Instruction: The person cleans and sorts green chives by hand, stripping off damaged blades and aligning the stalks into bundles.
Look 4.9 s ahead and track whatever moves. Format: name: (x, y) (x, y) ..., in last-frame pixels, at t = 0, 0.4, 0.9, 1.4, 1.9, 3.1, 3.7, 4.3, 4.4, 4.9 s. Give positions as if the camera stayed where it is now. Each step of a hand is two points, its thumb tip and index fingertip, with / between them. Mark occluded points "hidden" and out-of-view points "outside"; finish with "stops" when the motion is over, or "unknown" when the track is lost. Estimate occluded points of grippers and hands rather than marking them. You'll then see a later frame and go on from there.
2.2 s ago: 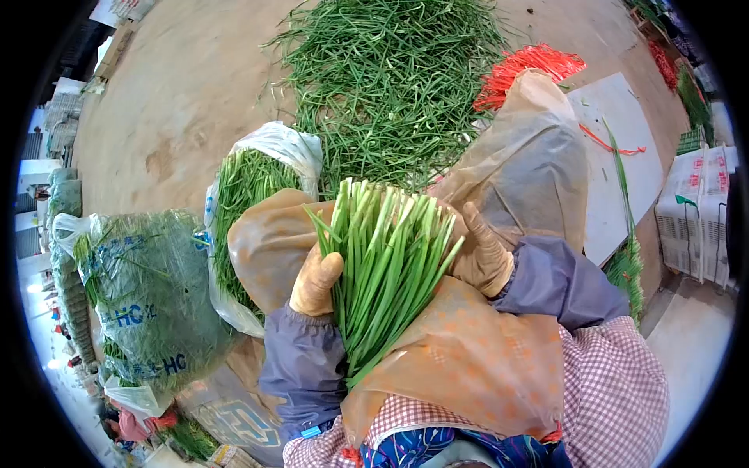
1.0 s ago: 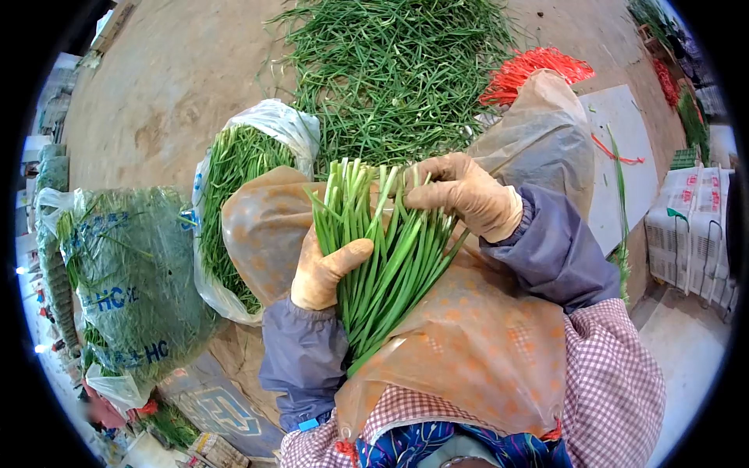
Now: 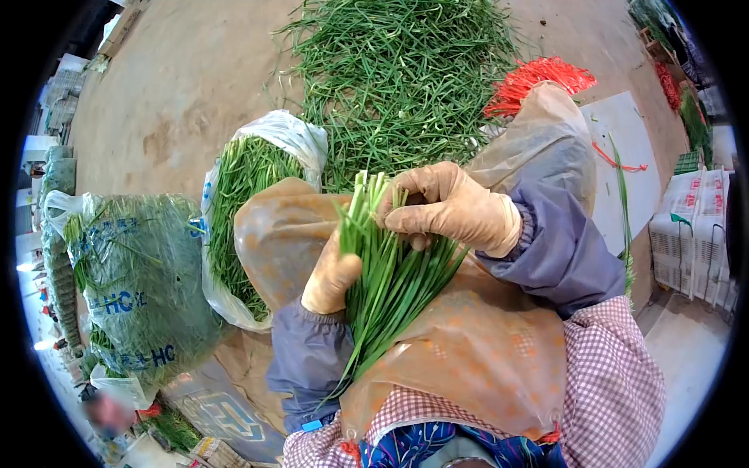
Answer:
bunch of green chives: (392, 269) (396, 264) (395, 277) (397, 254) (385, 281) (447, 134) (462, 116) (474, 106) (474, 105) (495, 97)
left hand: (367, 260)/(390, 205) (396, 278)/(384, 212) (358, 252)/(388, 214) (350, 238)/(377, 205) (394, 245)/(390, 206) (373, 292)/(382, 251) (411, 214)/(407, 181) (458, 223)/(459, 193) (470, 209)/(477, 167) (358, 246)/(357, 231)
right hand: (387, 222)/(382, 220) (520, 90)/(500, 85) (349, 215)/(327, 194) (496, 204)/(460, 185) (421, 209)/(390, 189) (534, 5)/outside (540, 23)/(534, 7) (563, 25)/(557, 9) (562, 25)/(556, 9) (584, 24)/(579, 9)

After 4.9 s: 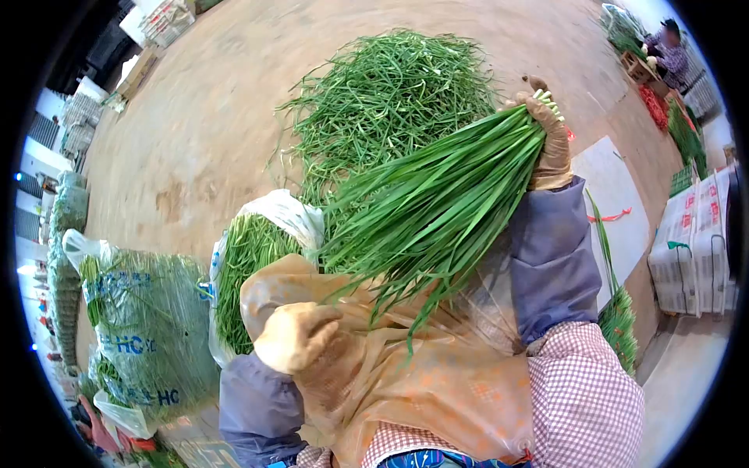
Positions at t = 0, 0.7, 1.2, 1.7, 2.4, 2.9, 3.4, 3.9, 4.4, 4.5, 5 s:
bunch of green chives: (451, 193) (685, 253) (580, 260) (589, 248) hidden hidden hidden hidden hidden hidden hidden
bunch of green chives: hidden hidden hidden hidden hidden hidden hidden hidden (236, 251) (235, 252) (219, 260)
open white plastic bag of chives: (260, 257) (260, 257) (260, 257) (260, 257) (260, 257) (251, 263) (253, 258) (240, 265) stops
left hand: (336, 325)/(336, 313) (395, 254)/(396, 226) (397, 280)/(399, 248) (408, 278)/(409, 247) (222, 296)/(220, 287) (234, 244)/(221, 242) (238, 246)/(231, 239) (248, 260)/(234, 241) (238, 246)/(227, 231) (238, 248)/(229, 233) (222, 257)/(219, 246)
right hand: (530, 102)/(530, 83) (679, 175)/(672, 154) (581, 178)/(599, 162) (604, 216)/(622, 207) (389, 183)/(384, 154) (258, 299)/(260, 296) (274, 289)/(277, 290) (277, 291)/(280, 293) (276, 289)/(278, 293) (276, 288)/(278, 291) (233, 231)/(235, 222)

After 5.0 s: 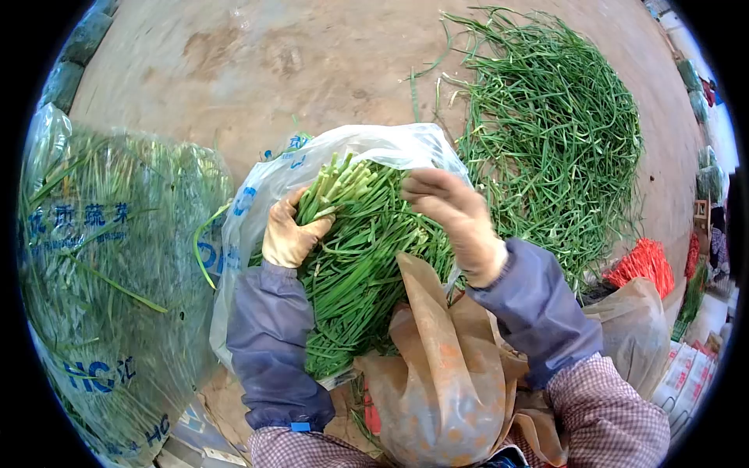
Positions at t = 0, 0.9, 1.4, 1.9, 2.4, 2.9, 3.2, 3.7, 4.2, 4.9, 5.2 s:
bunch of green chives: (316, 216) (279, 259) (296, 301) outside (555, 440) (579, 432) (553, 427) (485, 373) (580, 385) outside (490, 467)
left hand: (330, 217)/(326, 188) (287, 235)/(288, 214) (315, 291)/(304, 268) unknown
right hand: (420, 207)/(413, 177) (259, 322)/(232, 295) (276, 320)/(258, 286) unknown

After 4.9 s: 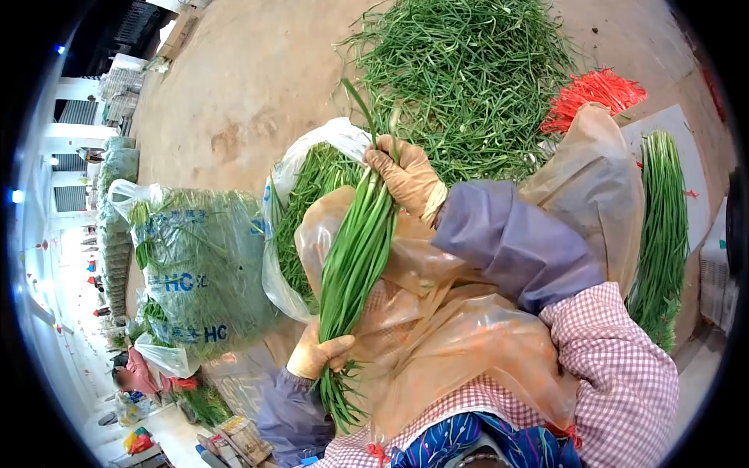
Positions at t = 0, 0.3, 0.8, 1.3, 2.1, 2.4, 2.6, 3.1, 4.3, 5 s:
bunch of green chives: (357, 257) (357, 276) (353, 277) (358, 275) (374, 271) (372, 271) (378, 272) (387, 266) (390, 261) (372, 265)
left hand: (354, 338)/(353, 320) (353, 350)/(368, 317) (353, 351)/(376, 313) (361, 353)/(380, 313) (383, 345)/(382, 328) (387, 346)/(381, 329) (386, 348)/(381, 330) (392, 342)/(388, 323) (378, 334)/(355, 302) (377, 337)/(367, 309)
right hand: (367, 151)/(365, 149) (449, 96)/(447, 101) (399, 230)/(396, 241) (393, 174)/(389, 184) (406, 232)/(405, 220) (379, 308)/(353, 301) (395, 216)/(387, 215) (393, 281)/(367, 256) (456, 167)/(418, 177) (408, 214)/(397, 196)

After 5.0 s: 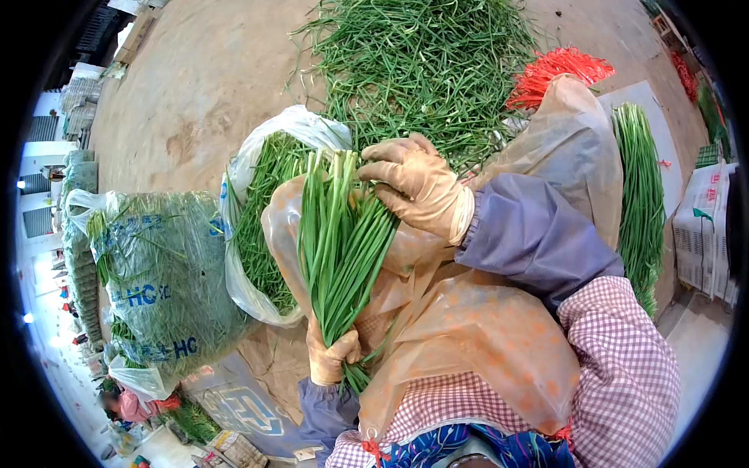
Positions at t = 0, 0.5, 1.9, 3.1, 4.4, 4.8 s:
bunch of green chives: (342, 252) (339, 252) (362, 259) (403, 261) (431, 229) (515, 88)
left hand: (356, 333)/(341, 302) (351, 336)/(341, 305) (326, 330)/(310, 288) (381, 373)/(361, 320) (429, 272)/(415, 219) (370, 246)/(348, 188)
right hand: (377, 192)/(364, 173) (356, 190)/(350, 185) (368, 211)/(354, 202) (405, 145)/(368, 174) (444, 109)/(430, 87) (540, 16)/outside

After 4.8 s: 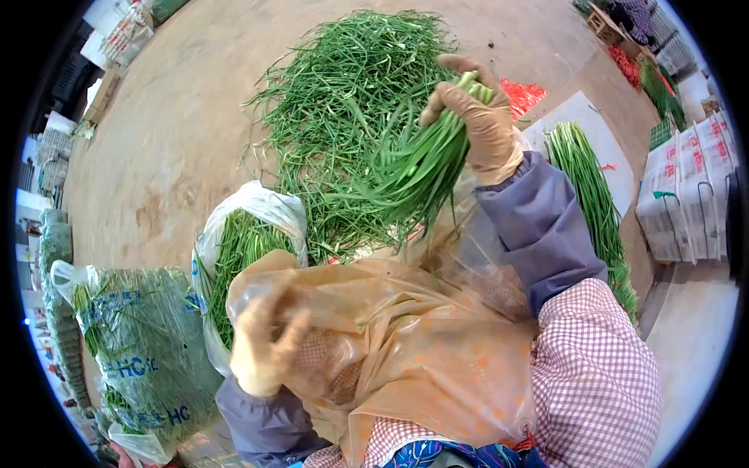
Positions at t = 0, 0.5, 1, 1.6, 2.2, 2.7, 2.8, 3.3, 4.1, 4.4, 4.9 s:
bunch of green chives: (421, 164) (416, 200) (529, 137) (591, 180) (570, 194) (632, 194) (626, 187) (599, 199) (577, 201) (577, 200) (609, 197)
left hand: (317, 320)/(293, 274) (432, 230)/(397, 182) (555, 124)/(522, 95) (603, 143)/(591, 134) (592, 156)/(589, 156) (637, 162)/(635, 151) (633, 152)/(629, 137) (624, 169)/(616, 165) (602, 179)/(597, 175) (603, 178)/(597, 175) (632, 177)/(623, 172)
right hand: (437, 88)/(439, 63) (405, 171)/(403, 113) (531, 229)/(517, 148) (625, 204)/(619, 211) (604, 205)/(605, 204) (642, 166)/(628, 149) (624, 163)/(609, 147) (637, 256)/(629, 256) (629, 260)/(624, 260) (616, 250)/(614, 248) (610, 240)/(610, 242)

